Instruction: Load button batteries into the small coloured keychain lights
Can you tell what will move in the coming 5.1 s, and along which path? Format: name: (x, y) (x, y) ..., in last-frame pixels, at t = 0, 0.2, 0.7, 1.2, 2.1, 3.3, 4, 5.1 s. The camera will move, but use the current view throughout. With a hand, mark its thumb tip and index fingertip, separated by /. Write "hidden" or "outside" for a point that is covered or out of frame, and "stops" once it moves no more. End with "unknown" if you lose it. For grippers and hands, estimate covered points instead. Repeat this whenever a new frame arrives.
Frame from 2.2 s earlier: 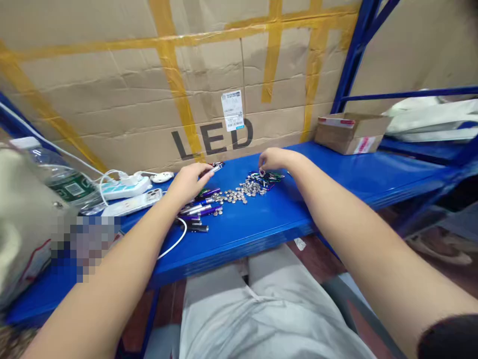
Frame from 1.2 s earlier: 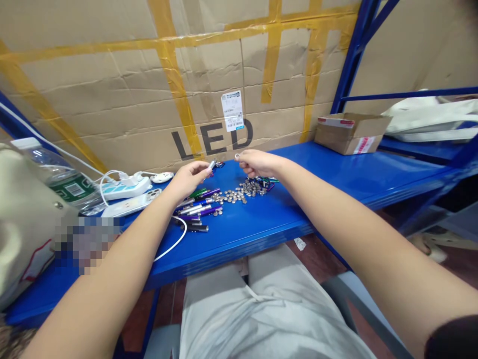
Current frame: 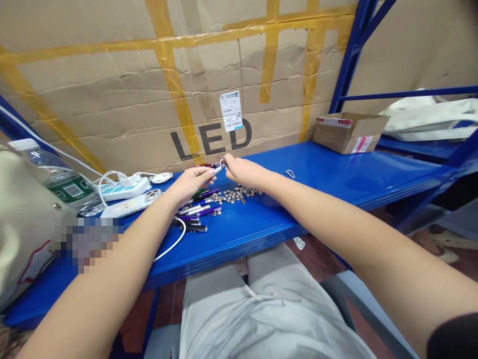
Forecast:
silver keychain light: (216, 171) (216, 170) (216, 165) (193, 174) hidden hidden hidden hidden
small metal carabiner clip: (223, 163) (223, 164) (225, 167) (201, 178) hidden hidden hidden hidden
silver button battery: hidden hidden hidden hidden hidden (226, 172) (217, 177) (217, 178)
left hand: (218, 171)/(217, 174) (216, 169)/(217, 175) (214, 162)/(217, 168) (190, 165)/(190, 171) (189, 194)/(192, 193) (220, 189)/(217, 181) stops
right hand: (227, 169)/(225, 166) (228, 171)/(226, 169) (224, 172)/(224, 175) (234, 166)/(234, 163) (240, 189)/(235, 189) (229, 173)/(227, 172) (221, 178)/(217, 177) (222, 178)/(219, 176)

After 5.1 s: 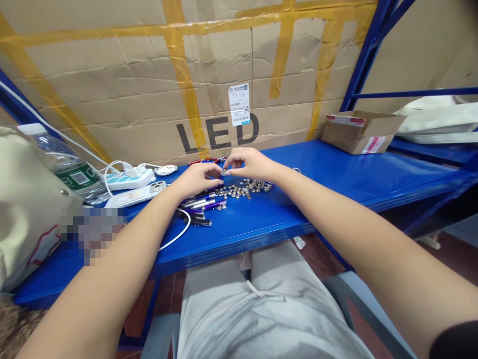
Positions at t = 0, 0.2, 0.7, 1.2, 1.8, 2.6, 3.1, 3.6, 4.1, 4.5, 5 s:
silver button battery: hidden hidden hidden (234, 180) (228, 169) hidden hidden hidden hidden hidden hidden
silver button battery: hidden hidden hidden hidden hidden (242, 182) (232, 173) hidden hidden hidden hidden
right hand: (227, 172)/(224, 170) (226, 174)/(222, 170) (236, 183)/(232, 182) (238, 180)/(234, 182) (231, 170)/(229, 171) (243, 185)/(243, 185) (234, 175)/(234, 176) (232, 174)/(231, 175) (241, 184)/(238, 185) (239, 186)/(236, 186) (230, 186)/(233, 185)

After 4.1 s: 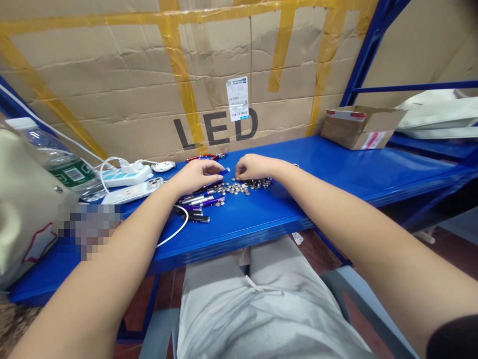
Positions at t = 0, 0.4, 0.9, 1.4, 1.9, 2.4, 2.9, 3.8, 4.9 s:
blue keychain light: (225, 171) (224, 172) (224, 172) (224, 172) (221, 169) (221, 167) (219, 169) (220, 169) (218, 157)
blue light end cap: hidden hidden hidden hidden hidden hidden (249, 170) (234, 159) (223, 154)
left hand: (226, 179)/(225, 173) (226, 179)/(225, 173) (224, 179)/(225, 174) (224, 179)/(225, 173) (225, 177)/(224, 170) (224, 175)/(222, 168) (221, 175)/(220, 169) (221, 177)/(222, 170) (216, 160)/(218, 156)
right hand: (240, 180)/(237, 181) (237, 182)/(235, 182) (228, 183)/(231, 182) (234, 178)/(233, 178) (228, 166)/(224, 165) (232, 154)/(228, 154) (254, 173)/(252, 172) (233, 159)/(233, 157) (221, 158)/(222, 156)

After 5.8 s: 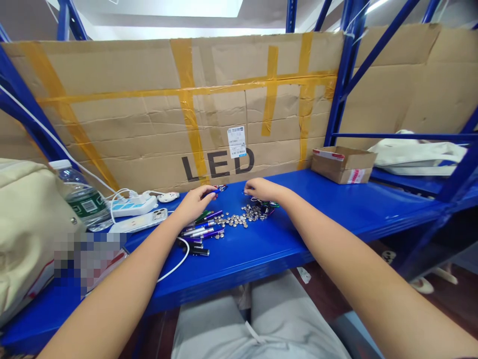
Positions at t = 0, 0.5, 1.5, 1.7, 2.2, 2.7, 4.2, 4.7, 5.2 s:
blue keychain light: (217, 191) (216, 193) (217, 195) (216, 196) (217, 195) (202, 192) hidden hidden hidden
green keychain light: hidden hidden hidden hidden hidden (200, 215) (213, 196) (217, 197) (218, 198)
left hand: (214, 193)/(217, 190) (222, 193)/(219, 201) unknown
right hand: (246, 193)/(247, 197) (223, 197)/(224, 199) (224, 193)/(229, 191) (223, 195)/(227, 193) (225, 197)/(228, 195) (235, 192)/(237, 196) (231, 209)/(229, 209) (223, 196)/(224, 195) (223, 196)/(221, 198)

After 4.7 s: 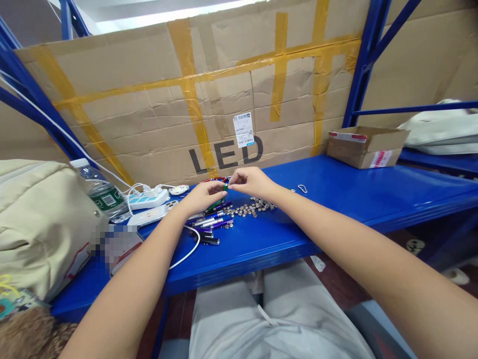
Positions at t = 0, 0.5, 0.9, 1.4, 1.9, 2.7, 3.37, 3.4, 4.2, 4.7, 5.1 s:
right hand: (230, 187)/(232, 186) (231, 187)/(229, 189) (241, 190)/(241, 192) (241, 208)/(237, 209) (240, 205)/(239, 206) (242, 205)/(242, 204) (230, 188)/(229, 187) (230, 188)/(229, 187) (246, 205)/(246, 205) (235, 189)/(233, 191) (230, 190)/(231, 192)

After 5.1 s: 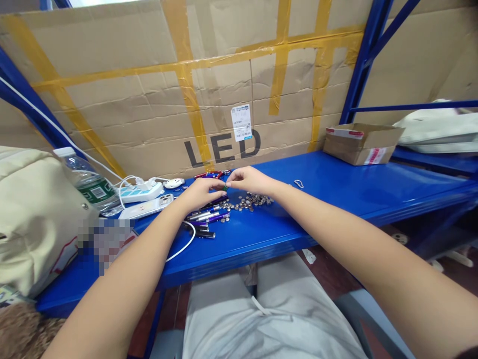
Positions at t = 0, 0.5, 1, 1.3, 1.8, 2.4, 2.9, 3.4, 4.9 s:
green keychain light: (225, 187) (223, 187) (223, 186) (223, 186) (224, 180) (224, 173) (223, 175) (223, 180) (225, 180)
green light end cap: hidden hidden (250, 190) (246, 184) (225, 175) (229, 169) (228, 172) (228, 178) hidden
left hand: (226, 193)/(230, 188) (223, 192)/(227, 188) (224, 192)/(228, 187) (224, 192)/(228, 187) (227, 187)/(229, 182) (226, 177)/(227, 176) (224, 178)/(226, 175) (223, 183)/(228, 179) (226, 183)/(228, 179)
right hand: (226, 184)/(227, 186) (251, 191)/(252, 190) (253, 191)/(253, 191) (249, 186)/(246, 185) (225, 176)/(223, 174) (226, 167)/(232, 171) (225, 170)/(230, 172) (227, 180)/(230, 181) (227, 175)/(232, 179)

